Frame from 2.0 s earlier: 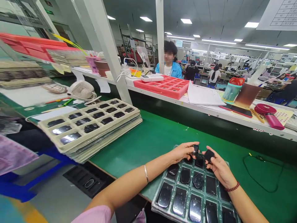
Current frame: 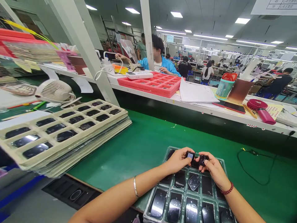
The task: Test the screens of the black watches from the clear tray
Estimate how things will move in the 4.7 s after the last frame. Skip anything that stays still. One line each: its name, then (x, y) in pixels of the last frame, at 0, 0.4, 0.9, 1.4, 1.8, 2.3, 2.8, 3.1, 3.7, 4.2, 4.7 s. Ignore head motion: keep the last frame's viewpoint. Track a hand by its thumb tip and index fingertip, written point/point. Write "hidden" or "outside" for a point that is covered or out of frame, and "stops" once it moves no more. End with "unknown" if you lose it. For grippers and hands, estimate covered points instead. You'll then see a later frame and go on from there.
left hand: (191, 161)/(195, 154) (193, 160)/(195, 154) (190, 161)/(195, 153) (190, 162)/(195, 153) (190, 162)/(195, 153) (192, 161)/(195, 148) (193, 153)/(195, 154) (192, 160)/(195, 151) (189, 162)/(195, 150) (192, 157)/(195, 154) (193, 158)/(195, 154)
right hand: (204, 159)/(199, 154) (204, 158)/(199, 156) (204, 162)/(199, 153) (202, 165)/(200, 153) (202, 162)/(199, 153) (202, 161)/(199, 154) (206, 156)/(200, 155) (203, 165)/(200, 152) (202, 164)/(200, 153) (203, 160)/(199, 155) (203, 160)/(199, 155)

